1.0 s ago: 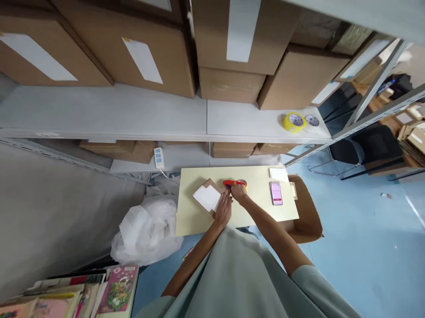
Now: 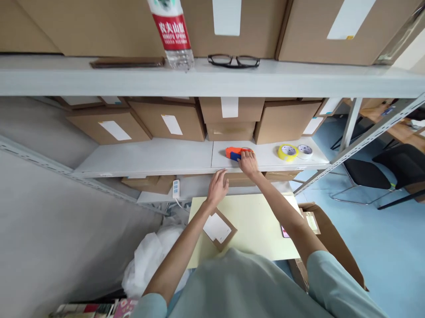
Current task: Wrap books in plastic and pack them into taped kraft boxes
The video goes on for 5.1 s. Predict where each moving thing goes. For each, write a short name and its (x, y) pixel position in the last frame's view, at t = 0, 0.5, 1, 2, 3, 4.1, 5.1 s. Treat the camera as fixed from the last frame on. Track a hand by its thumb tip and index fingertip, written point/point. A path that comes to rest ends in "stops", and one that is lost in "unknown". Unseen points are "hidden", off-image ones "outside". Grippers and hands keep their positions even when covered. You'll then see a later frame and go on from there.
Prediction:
small taped kraft box: (218, 228) (221, 228) (248, 217) (254, 222) (253, 214) stops
white shipping label: (288, 200) (288, 200) (288, 200) (288, 200) (288, 200) (285, 198) (274, 195)
left hand: (226, 179)/(228, 170) (219, 206)/(215, 209) (235, 210)/(231, 213) (244, 217)/(241, 228) (273, 208)/(271, 201) (278, 204)/(280, 206) (272, 195)/(270, 197)
right hand: (239, 158)/(242, 152) (240, 226)/(238, 234) (268, 219)/(260, 221) (271, 221)/(266, 218) (292, 209)/(289, 204) (295, 207)/(290, 208) (292, 202)/(286, 198)

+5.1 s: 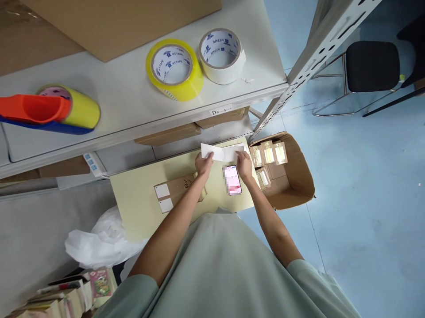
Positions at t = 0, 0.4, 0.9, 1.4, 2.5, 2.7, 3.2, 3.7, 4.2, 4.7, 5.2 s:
white shipping label: (214, 153) (212, 157) (213, 157) (212, 156) (158, 231) (125, 255) (35, 307) outside (45, 281) (39, 274) (51, 268)
white label backing paper: hidden hidden hidden hidden hidden hidden hidden hidden (65, 265) outside hidden
left hand: (213, 153)/(213, 154) (204, 153)/(203, 156) (203, 153)/(202, 155) (204, 151)/(203, 156) (143, 253)/(150, 250) (115, 277)/(124, 272) (54, 312)/(66, 309) outside/(48, 316) (52, 278)/(58, 275) outside/(4, 250) unknown
right hand: (240, 156)/(235, 151) (240, 153)/(238, 147) (225, 148)/(226, 159) (225, 149)/(227, 156) (177, 225)/(195, 224) (144, 251)/(172, 247) (101, 266)/(122, 249) outside/(45, 311) (50, 287)/(66, 284) (30, 287)/(66, 272) (56, 274)/(83, 265)

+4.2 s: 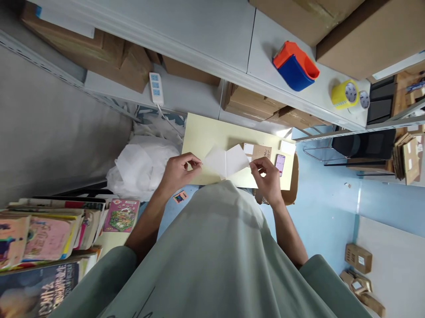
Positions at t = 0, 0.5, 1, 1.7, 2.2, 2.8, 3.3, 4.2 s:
white shipping label: (237, 160) (247, 152) (253, 153) (275, 164) (271, 162) (264, 164) (254, 155) (253, 156)
white label backing paper: (214, 161) (84, 108) hidden hidden hidden hidden hidden hidden
left hand: (198, 166)/(201, 167) (99, 121)/(95, 120) unknown
right hand: (251, 164)/(251, 168) (258, 156)/(256, 160) (265, 157)/(261, 162) (267, 172)/(263, 172) (284, 163)/(278, 166) (275, 166)/(272, 169) (265, 156)/(264, 160) (264, 159)/(263, 161)

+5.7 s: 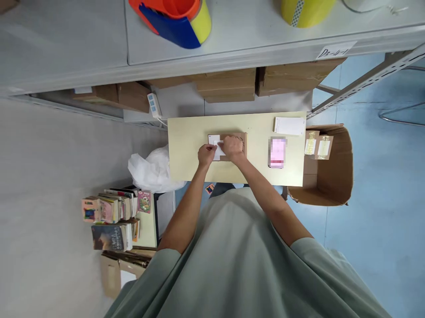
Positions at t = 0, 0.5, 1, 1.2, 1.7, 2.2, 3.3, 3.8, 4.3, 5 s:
small taped kraft box: (227, 147) (227, 148) (227, 164) (228, 174) (276, 227) (358, 251) (386, 206) (337, 196) (330, 180) (305, 162)
white shipping label: (223, 148) (222, 148) (228, 160) (229, 171) (275, 223) (354, 245) (378, 203) (334, 197) (327, 183) hidden
left hand: (216, 147)/(215, 148) (217, 156)/(209, 149) unknown

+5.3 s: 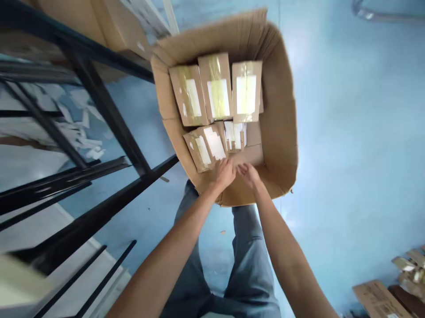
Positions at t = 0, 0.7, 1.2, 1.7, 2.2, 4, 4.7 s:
small orange booklet: (117, 200) (117, 200) (117, 200) (117, 200) (117, 200) outside outside
left hand: (232, 168)/(234, 160) (211, 272)/(215, 247) outside outside/(62, 316) (93, 263)/(98, 254) outside unknown
right hand: (242, 161)/(243, 162) (265, 260)/(270, 245) outside outside (79, 251)/(78, 248) outside outside

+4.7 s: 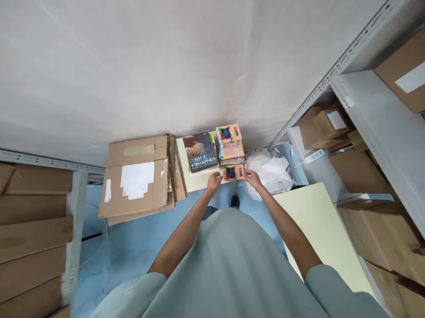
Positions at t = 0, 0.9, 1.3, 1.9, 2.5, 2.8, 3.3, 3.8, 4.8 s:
dark book with white title: (200, 151) (200, 153) (201, 163) (212, 193) (346, 251) (374, 270) (354, 246) (351, 257) (364, 260)
right hand: (242, 175)/(243, 173) (205, 160)/(208, 153) (207, 170)/(210, 168) (221, 203)/(225, 202) (355, 285)/(344, 274) (382, 307)/(367, 293) (361, 271)/(351, 262) (361, 263)/(348, 261) (381, 280)/(364, 257)

